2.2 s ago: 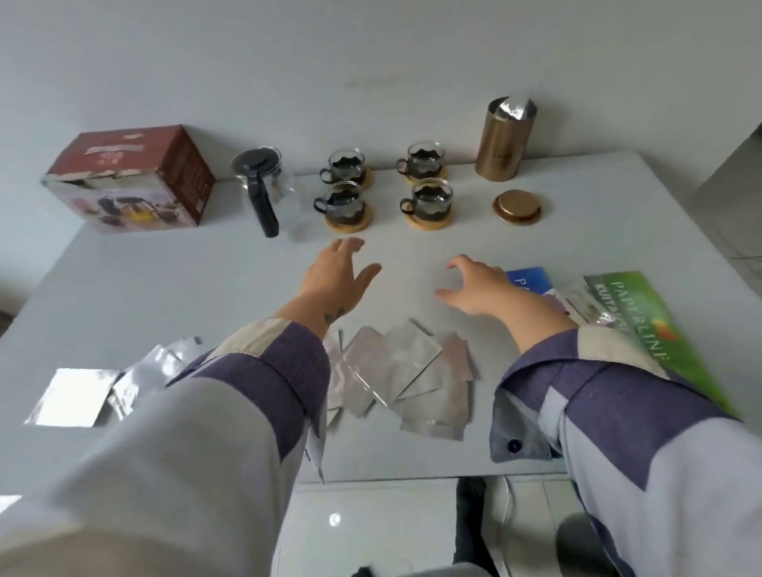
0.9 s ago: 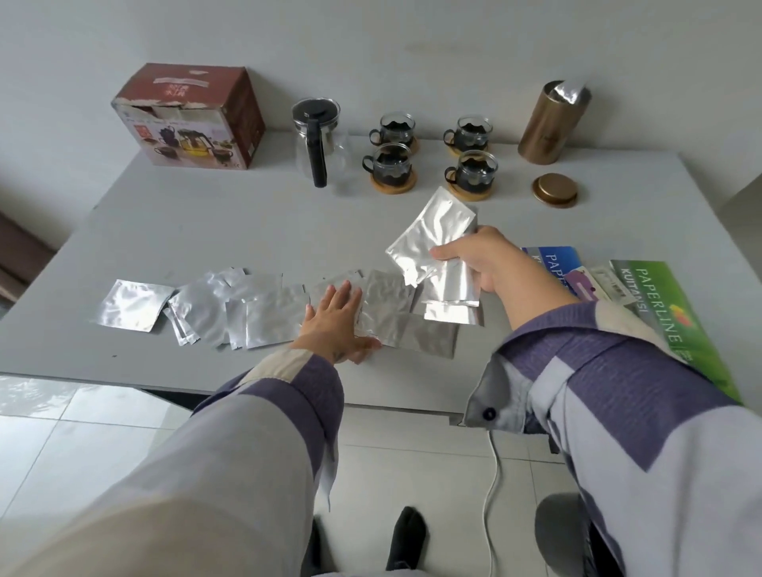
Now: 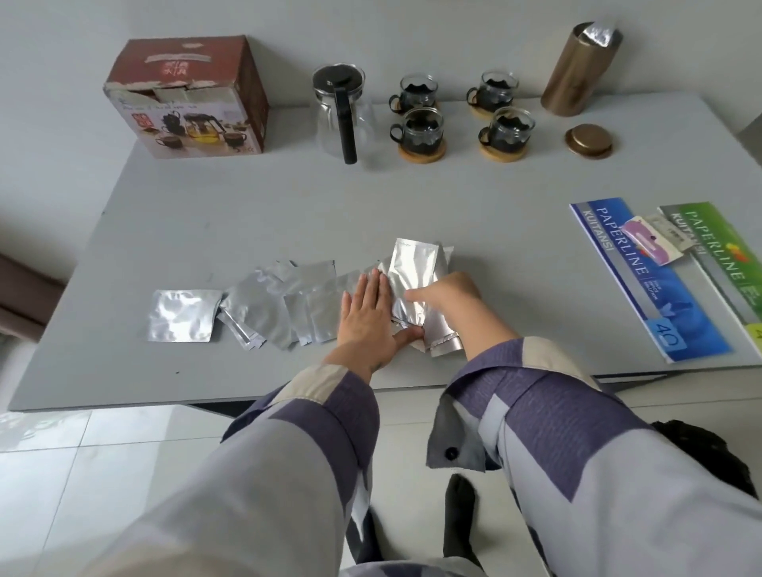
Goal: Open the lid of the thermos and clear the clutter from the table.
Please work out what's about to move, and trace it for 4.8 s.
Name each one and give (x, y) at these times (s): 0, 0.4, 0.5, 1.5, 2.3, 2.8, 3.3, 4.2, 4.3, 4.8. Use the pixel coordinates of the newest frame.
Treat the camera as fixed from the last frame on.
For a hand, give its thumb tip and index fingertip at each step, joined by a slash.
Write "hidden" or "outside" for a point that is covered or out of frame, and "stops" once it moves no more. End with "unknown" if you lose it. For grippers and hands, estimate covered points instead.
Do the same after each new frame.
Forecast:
bunch of silver foil pouches: (411, 292) (401, 272) (397, 254) (329, 309) (348, 309) (352, 305) (460, 241) outside outside outside
left hand: (422, 324)/(380, 270) (347, 288)/(323, 248) (298, 283)/(266, 253) (299, 305)/(251, 283) (329, 305)/(293, 299) (333, 295)/(319, 303) (438, 225)/(426, 227) outside outside outside/(728, 418)
right hand: (402, 295)/(431, 293) (408, 273)/(428, 260) (402, 253)/(425, 237) (337, 315)/(367, 298) (344, 315)/(373, 296) (344, 311)/(371, 296) (471, 249)/(487, 230) outside outside outside

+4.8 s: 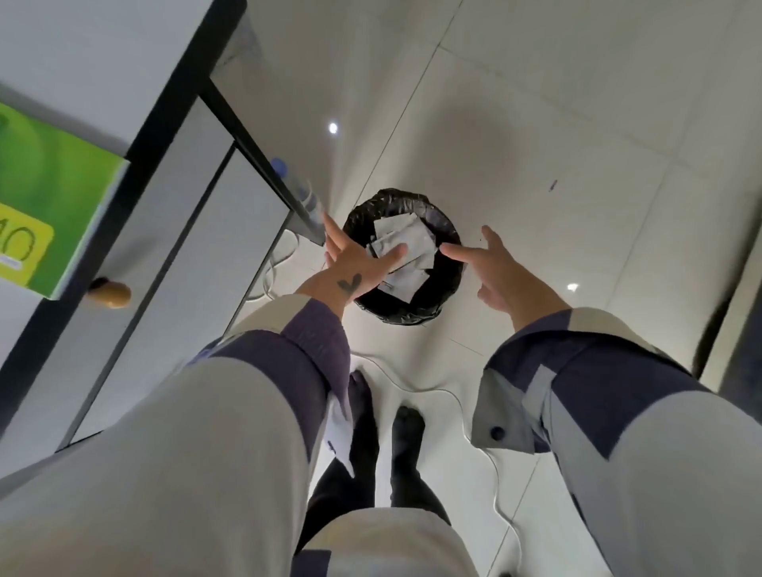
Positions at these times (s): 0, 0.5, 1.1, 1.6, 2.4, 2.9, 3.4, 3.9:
green Paperline receipt book: (50, 202) (50, 202) (50, 202) (50, 202) outside outside outside outside
left hand: (408, 246)/(324, 216) (338, 183)/(274, 173) outside outside outside outside outside outside
right hand: (441, 247)/(483, 229) (407, 183)/(438, 143) outside outside outside outside outside outside

